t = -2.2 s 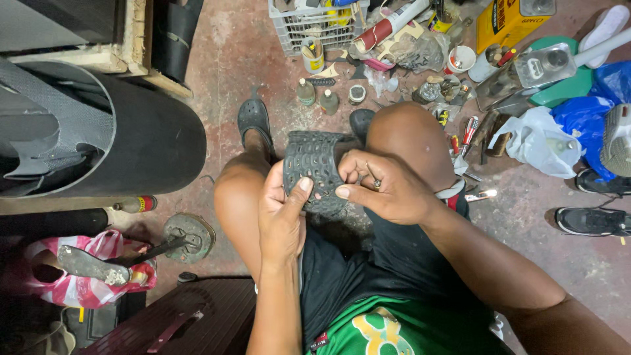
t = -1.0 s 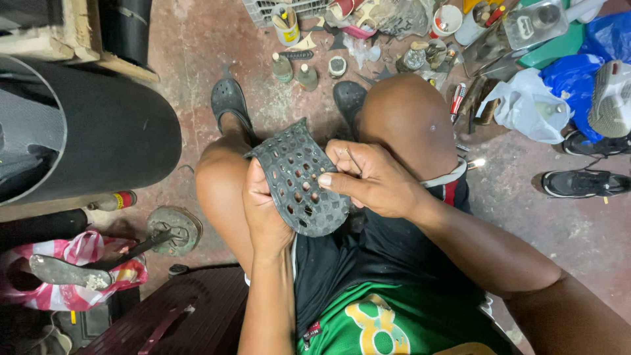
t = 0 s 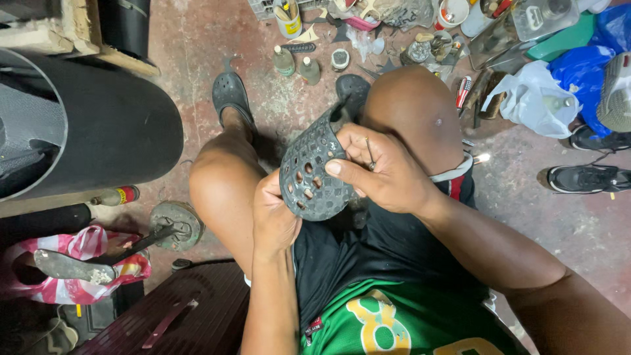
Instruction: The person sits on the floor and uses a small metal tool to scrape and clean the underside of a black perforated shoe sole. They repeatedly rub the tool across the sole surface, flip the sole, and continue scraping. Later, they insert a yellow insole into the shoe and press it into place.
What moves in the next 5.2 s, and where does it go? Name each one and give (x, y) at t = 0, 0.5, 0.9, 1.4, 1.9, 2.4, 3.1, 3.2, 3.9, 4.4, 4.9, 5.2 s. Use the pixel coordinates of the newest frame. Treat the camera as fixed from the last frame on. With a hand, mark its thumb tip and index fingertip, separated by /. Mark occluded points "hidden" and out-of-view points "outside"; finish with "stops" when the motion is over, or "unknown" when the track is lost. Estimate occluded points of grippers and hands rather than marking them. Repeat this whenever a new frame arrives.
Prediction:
black perforated shoe sole: (314, 168) (309, 170) (317, 158) (320, 163) (318, 155) (319, 149) (283, 154) (288, 155) (293, 154) (282, 147) stops
small metal awl: (371, 156) (368, 170) (378, 158) (379, 161) (382, 160) (380, 160) (378, 137) (381, 135) (379, 146) (372, 151) (366, 155) hidden
left hand: (312, 187)/(313, 174) (314, 188)/(312, 170) (292, 177)/(299, 164) (300, 193)/(313, 179) (293, 191)/(300, 168) (306, 180)/(302, 155) (314, 200)/(301, 189) (316, 207)/(307, 176) (297, 178)/(287, 149) (303, 179)/(288, 155) (259, 168)/(265, 143) (258, 171)/(267, 142)
right hand: (331, 169)/(332, 165) (325, 179)/(337, 171) (337, 163)/(341, 154) (336, 164)/(345, 154) (337, 161)/(347, 152) (337, 165)/(346, 154) (336, 154)/(321, 130) (339, 153)/(328, 126) (334, 165)/(330, 135) (331, 165)/(332, 150) (330, 172)/(333, 157) (330, 167)/(335, 155)

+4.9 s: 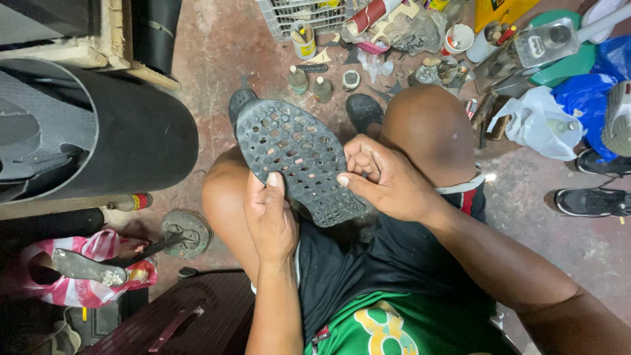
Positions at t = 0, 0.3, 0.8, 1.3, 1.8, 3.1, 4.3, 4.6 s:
black perforated shoe sole: (296, 160) (296, 159) (328, 166) (307, 162) (314, 152) (315, 153) (316, 148) (321, 153)
small metal awl: (376, 168) hidden hidden hidden (350, 168) hidden hidden hidden
left hand: (274, 175)/(280, 153) (273, 178)/(282, 152) (310, 191)/(322, 171) (295, 186)/(297, 160) (321, 186)/(316, 158) (312, 184)/(311, 157) (331, 191)/(332, 177) (323, 188)/(324, 167)
right hand: (341, 182)/(344, 168) (341, 178)/(346, 166) (369, 144)/(359, 145) (369, 158)/(355, 161) (356, 175)/(364, 170) (353, 178)/(366, 174) (348, 185)/(375, 182) (359, 170)/(384, 172)

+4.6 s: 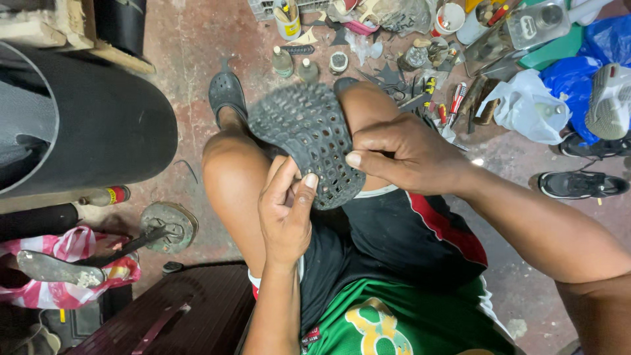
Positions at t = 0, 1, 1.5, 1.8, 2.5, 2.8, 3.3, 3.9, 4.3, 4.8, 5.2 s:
black perforated shoe sole: (311, 141) (316, 134) (322, 143) (324, 154) (318, 145) (287, 156) (281, 154) (318, 162) (316, 158) (326, 185) (328, 187)
small metal awl: hidden hidden hidden (360, 159) (403, 137) (381, 146) (401, 148) (380, 138) (365, 131) (353, 138) (352, 141)
left hand: (314, 178)/(314, 156) (330, 188)/(325, 159) (332, 190)/(326, 157) (329, 188)/(319, 152) (320, 202)/(322, 186) (293, 184)/(280, 156) (281, 178)/(274, 153) (313, 187)/(308, 156) (299, 170)/(303, 161) (306, 176)/(312, 158) (304, 177)/(311, 172)
right hand: (352, 159)/(378, 161) (350, 185)/(373, 172) (354, 169)/(380, 168) (362, 174)/(370, 161) (371, 145)/(363, 126) (341, 164)/(337, 147) (397, 108)/(370, 126) (364, 148)/(362, 104) (330, 152)/(331, 146) (323, 166)/(320, 156) (324, 171)/(325, 162)

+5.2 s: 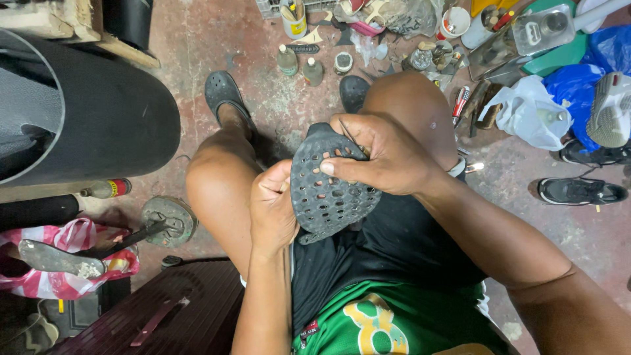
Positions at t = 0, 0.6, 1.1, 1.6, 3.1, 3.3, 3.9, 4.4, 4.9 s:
black perforated shoe sole: (330, 185) (335, 190) (335, 190) (338, 179) (339, 163) (340, 167) (324, 163) (253, 165) (229, 181)
small metal awl: (355, 141) (363, 152) (369, 143) (365, 131) (365, 133) (362, 136) (381, 141) (511, 104) hidden
left hand: (306, 176)/(313, 171) (331, 188)/(321, 172) (308, 176)/(320, 165) (323, 183)/(327, 170) (256, 162)/(276, 173) (301, 168)/(306, 162) (295, 167)/(284, 167) (163, 168)/(174, 154) (142, 131)/(183, 131)
right hand: (327, 170)/(328, 161) (331, 174)/(355, 167) (338, 168)/(337, 160) (336, 177)/(333, 150) (343, 172)/(334, 154) (338, 174)/(334, 158) (350, 151)/(354, 153) (562, 61)/(518, 80) (429, 84)/(428, 88)

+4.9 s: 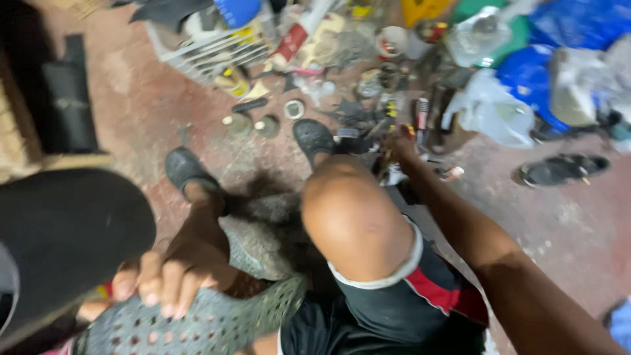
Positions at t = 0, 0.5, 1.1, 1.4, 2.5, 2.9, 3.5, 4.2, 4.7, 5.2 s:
black perforated shoe sole: (192, 320) (232, 316) (208, 318) (232, 307) hidden hidden hidden outside outside (416, 204)
black shoe with yellow underside: hidden outside outside outside outside outside outside (328, 239) (288, 309) (292, 291)
left hand: (84, 304)/(124, 300) (143, 274)/(202, 268) (77, 328)/(104, 320) (64, 309)/(83, 295) unknown
right hand: (382, 116)/(382, 117) (298, 298)/(283, 238) (379, 136)/(374, 124) (356, 168)/(349, 145) outside outside outside (392, 286)/(413, 227) outside/(324, 306) (432, 213)/(396, 195)

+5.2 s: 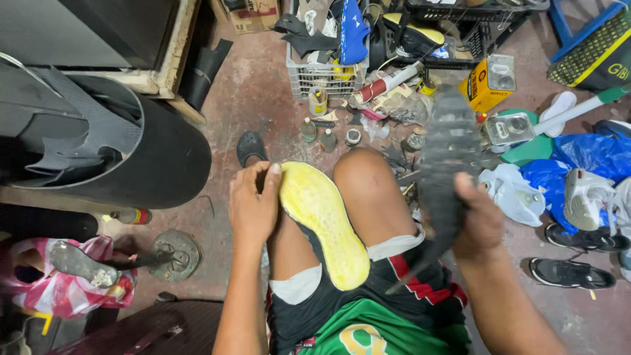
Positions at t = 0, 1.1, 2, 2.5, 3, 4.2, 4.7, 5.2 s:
black perforated shoe sole: (446, 177) (415, 215) (411, 193) hidden hidden (362, 265) stops
black shoe with yellow underside: (325, 225) (306, 228) hidden hidden (302, 165) (338, 192) stops
left hand: (270, 164)/(263, 159) (420, 50)/outside (329, 131)/(318, 106) unknown
right hand: (457, 185)/(433, 170) (443, 209)/(431, 195) (425, 208)/(416, 190) unknown

